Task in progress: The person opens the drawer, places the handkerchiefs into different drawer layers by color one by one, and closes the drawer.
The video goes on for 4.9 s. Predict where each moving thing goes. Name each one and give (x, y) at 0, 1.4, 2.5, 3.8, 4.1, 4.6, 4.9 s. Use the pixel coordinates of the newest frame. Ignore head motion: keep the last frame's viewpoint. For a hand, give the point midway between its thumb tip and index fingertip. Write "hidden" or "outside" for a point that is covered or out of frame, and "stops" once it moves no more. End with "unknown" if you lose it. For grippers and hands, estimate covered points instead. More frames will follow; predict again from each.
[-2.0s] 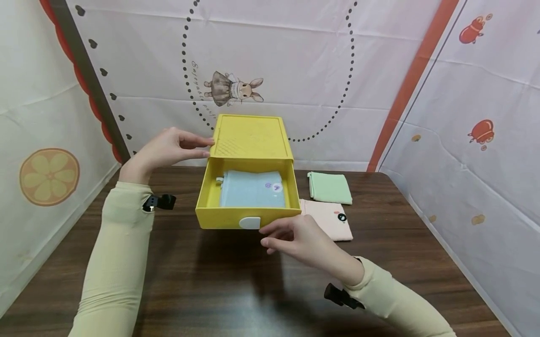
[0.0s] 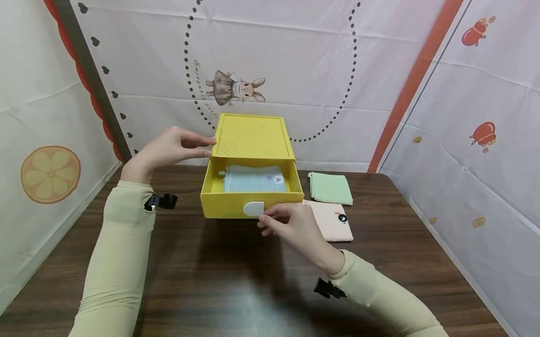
yellow top drawer with white handle: (251, 197) (253, 188) (252, 182) (252, 173) stops
right hand: (255, 221) (257, 206) (255, 196) (255, 184) (255, 182) stops

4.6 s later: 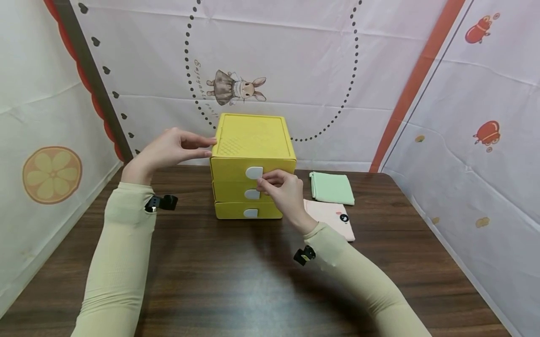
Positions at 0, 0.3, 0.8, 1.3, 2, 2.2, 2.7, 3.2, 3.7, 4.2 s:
right hand: (255, 179) (255, 179) (255, 178) (256, 180) (259, 191) (259, 194) (257, 198) (255, 198) stops

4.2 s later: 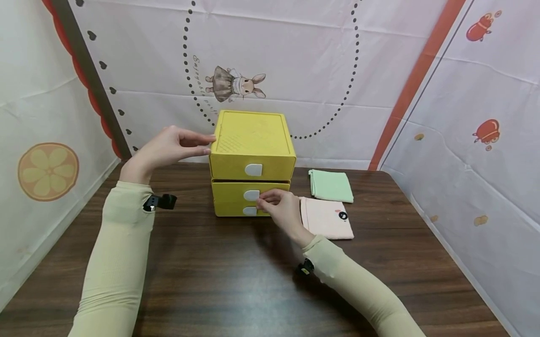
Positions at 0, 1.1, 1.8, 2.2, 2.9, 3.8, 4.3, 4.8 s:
yellow middle drawer with white handle: (250, 194) (250, 200) (250, 204) (249, 207) (250, 213) (250, 218) stops
right hand: (254, 200) (254, 213) (254, 221) (254, 227) (256, 237) (256, 246) (256, 251) (257, 255)

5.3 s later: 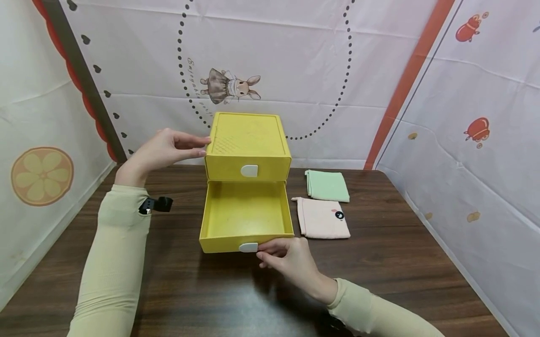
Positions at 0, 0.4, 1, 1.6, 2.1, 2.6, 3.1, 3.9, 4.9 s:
right hand: (254, 255) (259, 260) (281, 267) (299, 248) (310, 227) (318, 214) (325, 210) (337, 209) (335, 213)

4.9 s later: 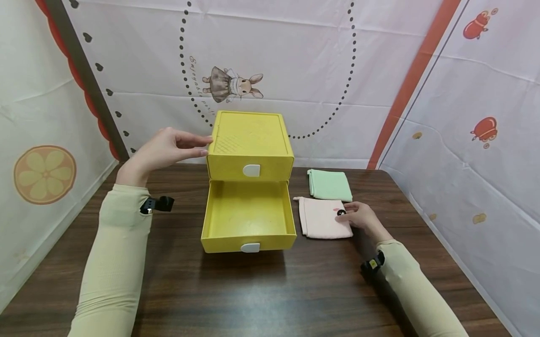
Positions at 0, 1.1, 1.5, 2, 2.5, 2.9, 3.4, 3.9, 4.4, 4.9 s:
folded pink handkerchief: (324, 218) (324, 218) (323, 217) (323, 216) (326, 213) (327, 210) (331, 205) (335, 201) (339, 197) (333, 195)
right hand: (337, 213) (335, 210) (334, 208) (334, 205) (335, 202) (337, 199) (341, 193) (347, 188) (351, 182) (346, 178)

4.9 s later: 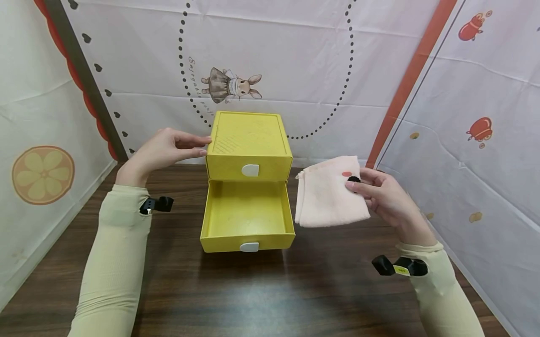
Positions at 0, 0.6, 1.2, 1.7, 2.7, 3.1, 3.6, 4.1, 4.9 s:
folded pink handkerchief: (331, 193) (319, 192) (301, 195) (290, 197) (271, 201) (263, 202) (253, 204) (243, 204) (245, 208)
right hand: (344, 178) (328, 176) (308, 179) (296, 181) (275, 187) (267, 188) (258, 191) (250, 191) (253, 197)

